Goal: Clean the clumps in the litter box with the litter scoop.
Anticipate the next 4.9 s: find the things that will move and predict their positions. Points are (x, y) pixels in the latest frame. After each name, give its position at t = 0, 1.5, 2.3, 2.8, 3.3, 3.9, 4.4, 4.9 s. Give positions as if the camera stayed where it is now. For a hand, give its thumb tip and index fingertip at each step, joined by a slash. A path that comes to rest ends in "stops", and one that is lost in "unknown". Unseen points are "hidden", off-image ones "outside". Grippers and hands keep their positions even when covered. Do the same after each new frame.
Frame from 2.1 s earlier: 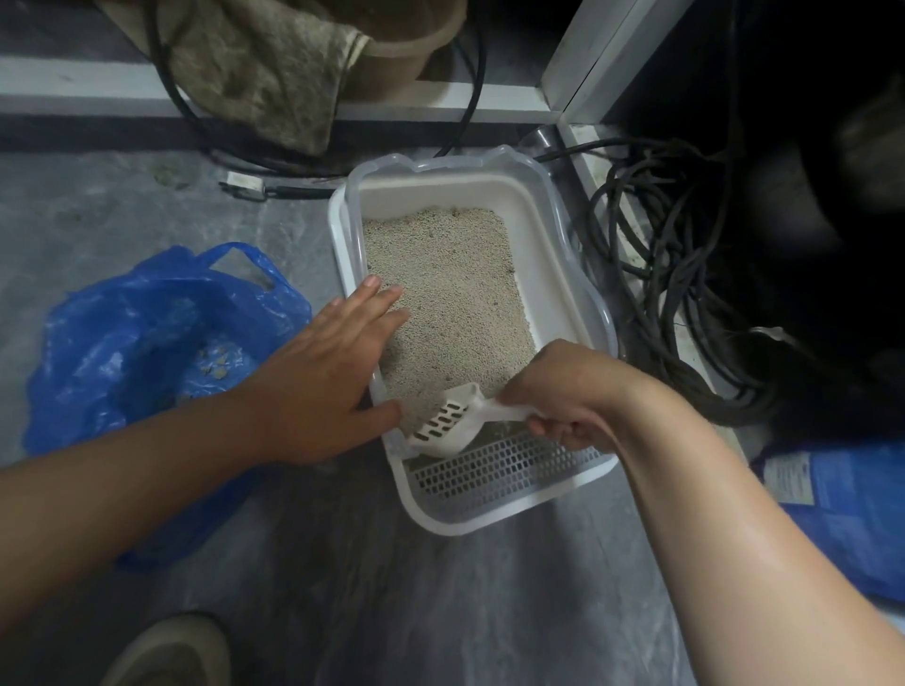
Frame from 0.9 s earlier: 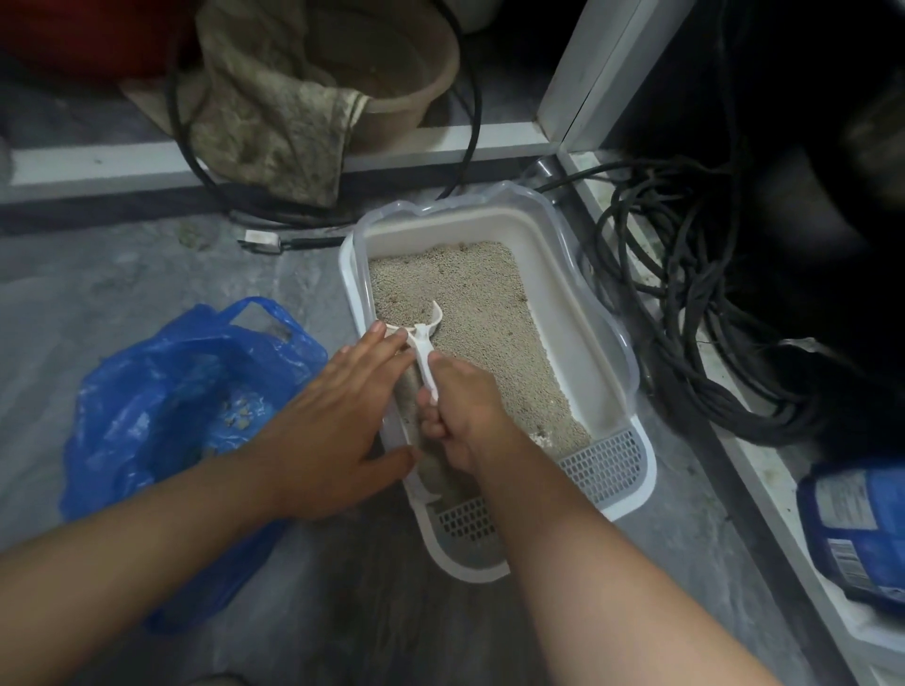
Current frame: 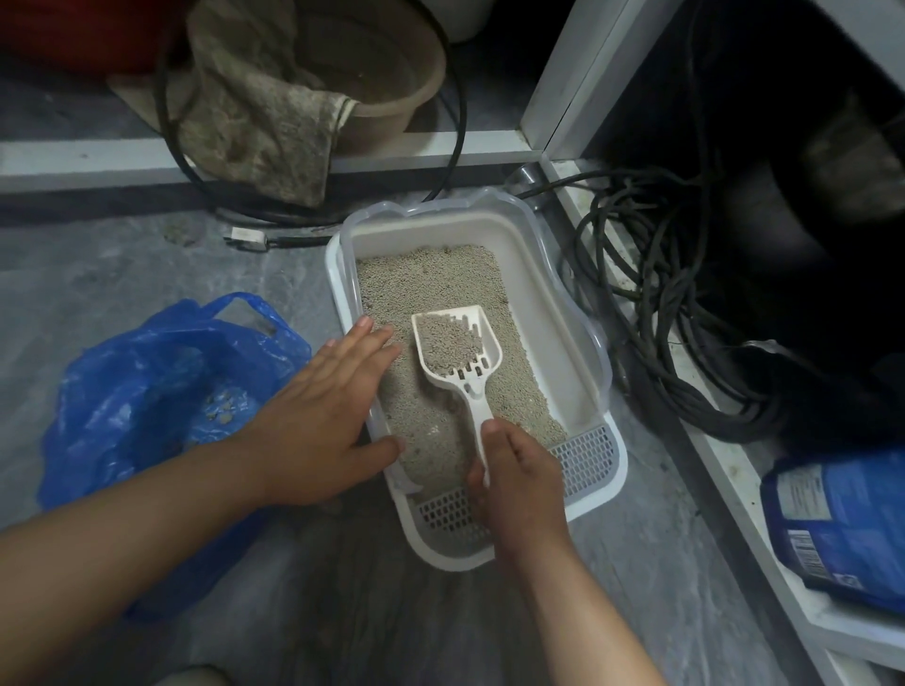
white slotted litter scoop: (464, 365) (466, 382) (285, 405) (215, 428) (259, 433) (439, 327) (467, 424) (456, 428)
blue plastic bag: (170, 410) (170, 410) (170, 410) (159, 466) (183, 457) (193, 451) stops
left hand: (408, 440)/(402, 333) (411, 438)/(403, 331) (155, 400)/(157, 270) (89, 448)/(78, 326) (125, 446)/(109, 331) (152, 427)/(125, 319) (175, 438)/(151, 329) (161, 438)/(111, 333)
right hand: (490, 423)/(470, 449) (496, 446)/(475, 462) (312, 527)/(295, 495) (278, 523)/(252, 458) (318, 529)/(296, 465) (479, 419)/(478, 411) (499, 462)/(498, 476) (473, 449)/(534, 444)

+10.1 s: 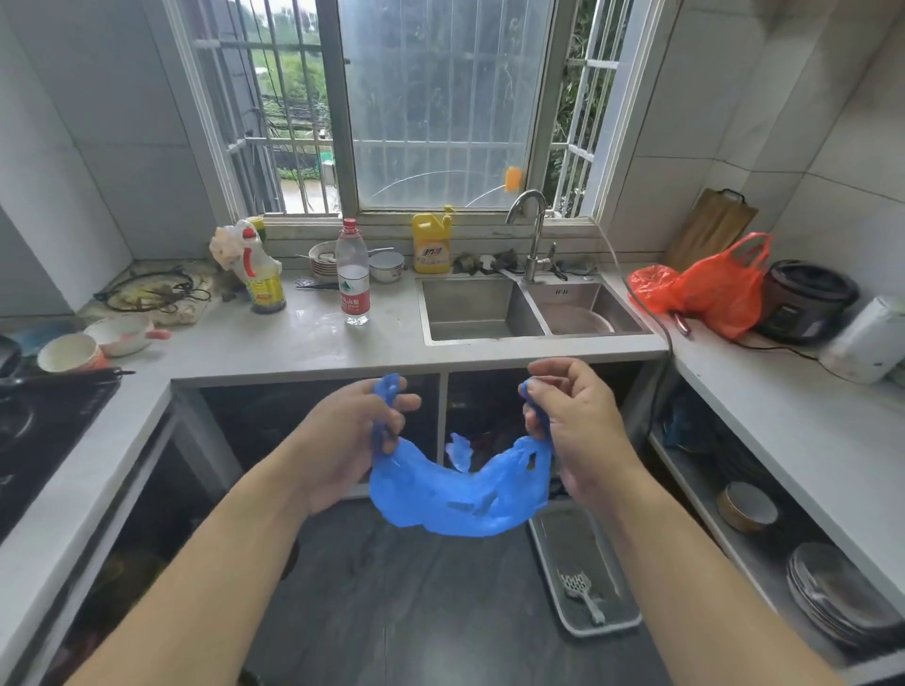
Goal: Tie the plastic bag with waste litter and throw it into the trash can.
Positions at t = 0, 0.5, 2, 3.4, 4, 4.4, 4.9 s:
blue plastic bag: (460, 495) (512, 562) (512, 523) (499, 538) (498, 563) (540, 527) (550, 544)
left hand: (404, 414)/(411, 393) (513, 468)/(517, 465) (509, 436)/(502, 446) (501, 467)/(514, 456) (510, 482)/(517, 474) (484, 483)/(487, 474) (456, 490)/(449, 482)
right hand: (530, 388)/(529, 374) (505, 422)/(504, 412) (539, 438)/(540, 446) (521, 488)/(513, 495) (531, 492)/(514, 479) (592, 513)/(593, 506) (623, 533)/(622, 529)

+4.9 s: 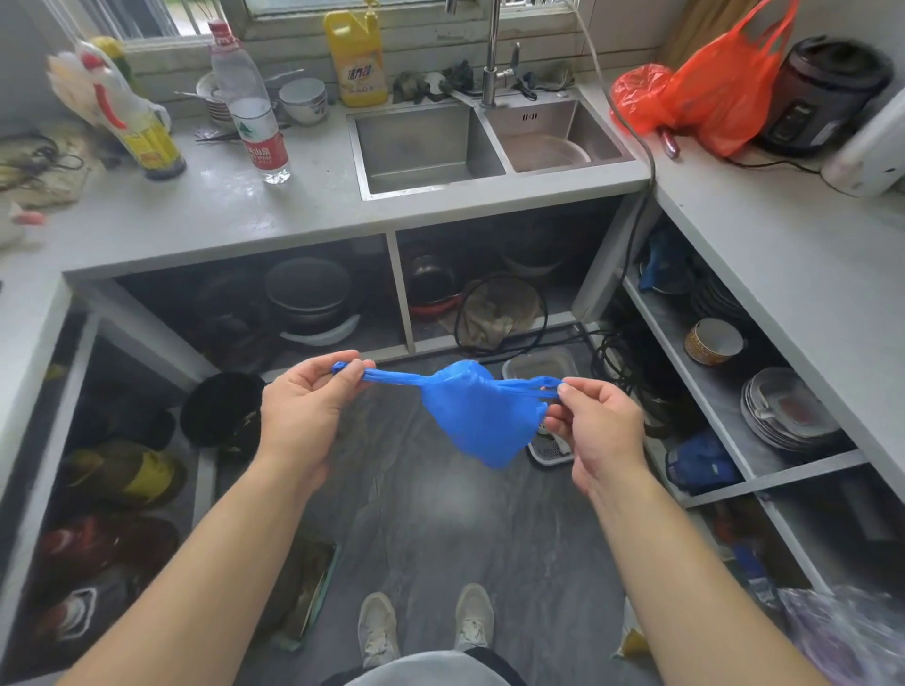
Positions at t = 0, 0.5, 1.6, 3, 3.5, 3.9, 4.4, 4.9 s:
blue plastic bag: (481, 410) (415, 443) (317, 401) (230, 417) (238, 420) stops
left hand: (363, 366)/(357, 358) (309, 461)/(301, 457) (161, 377)/(156, 374) (153, 363)/(151, 367) (167, 368)/(160, 367) (161, 361)/(156, 360) (146, 318)/(146, 318) (219, 332)/(221, 324)
right hand: (564, 391)/(563, 386) (441, 441)/(451, 426) (274, 329)/(277, 326) (153, 360)/(138, 363) (201, 342)/(207, 339) (197, 330)/(202, 328) (205, 292)/(212, 290) (266, 328)/(284, 316)

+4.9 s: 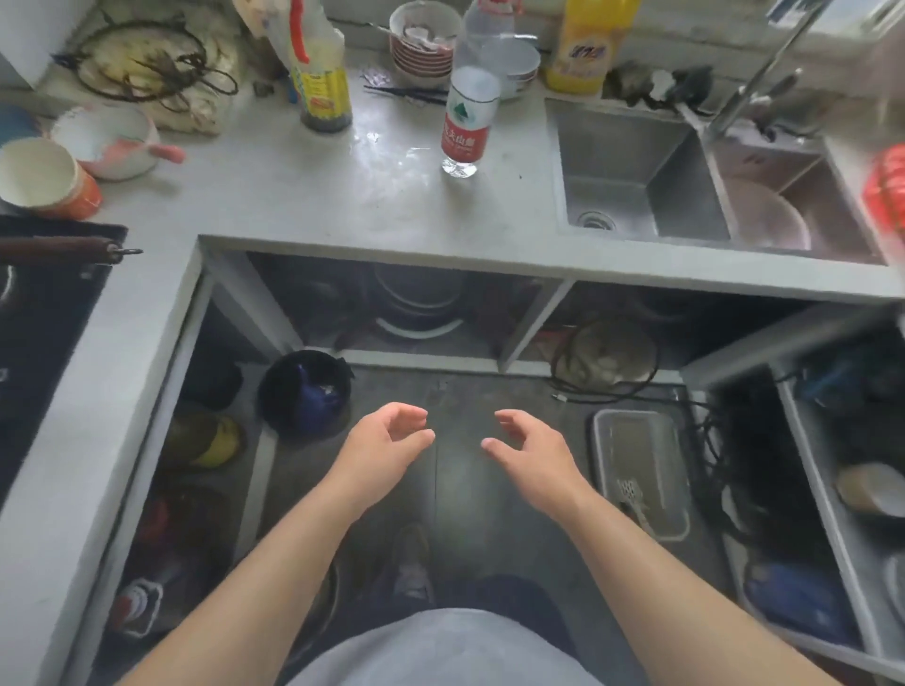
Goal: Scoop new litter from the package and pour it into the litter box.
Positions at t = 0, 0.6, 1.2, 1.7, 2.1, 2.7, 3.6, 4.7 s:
left hand: (430, 433)/(429, 417) outside outside outside outside outside outside outside/(700, 660)
right hand: (486, 441)/(495, 413) outside outside outside outside outside outside outside

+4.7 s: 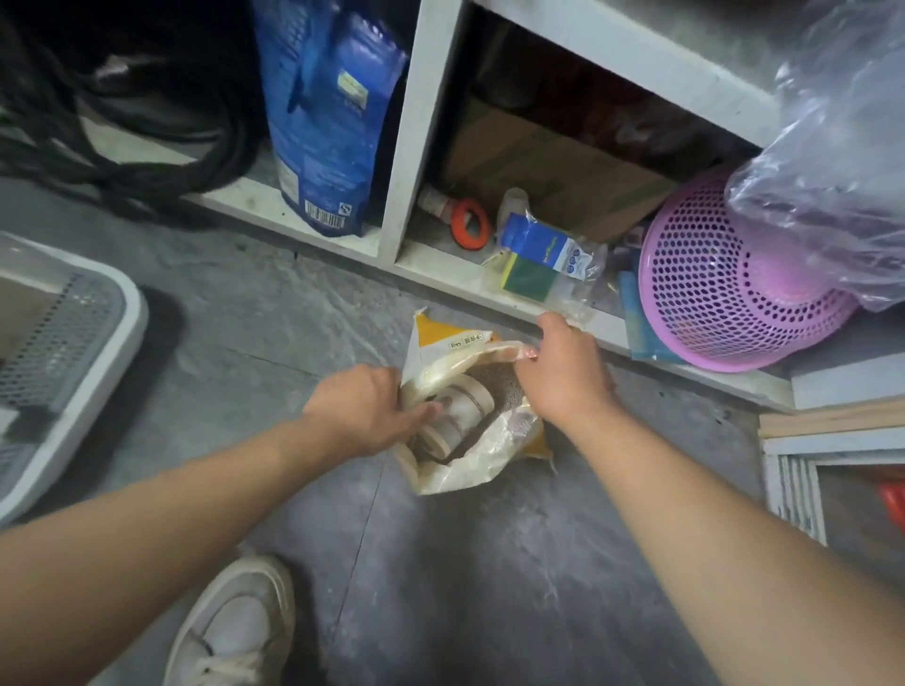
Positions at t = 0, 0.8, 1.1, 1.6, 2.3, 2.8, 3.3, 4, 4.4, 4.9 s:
white paper cup: (455, 416) (455, 416) (482, 406) (474, 400) (495, 414) (492, 419) (488, 436) (488, 428) (454, 409) (214, 355)
yellow and white litter package: (472, 407) (496, 409) (496, 403) (496, 402) (500, 397) (501, 395) (501, 400) (501, 399) (506, 409) (506, 409)
left hand: (442, 403)/(390, 405) (473, 398)/(424, 381) (475, 371)/(447, 361) (453, 362)/(435, 357) (468, 365)/(439, 364) (472, 368)/(441, 364) (477, 376)/(443, 365) (476, 376)/(443, 368) (406, 393)/(396, 390) (44, 469)/(38, 447)
right hand: (527, 354)/(535, 329) (537, 399)/(562, 387) (487, 409)/(507, 404) (485, 411)/(502, 392) (475, 437)/(541, 403) (480, 428)/(515, 426) (474, 439)/(503, 455) (464, 452)/(519, 418) (426, 445)/(492, 399) (144, 457)/(227, 341)

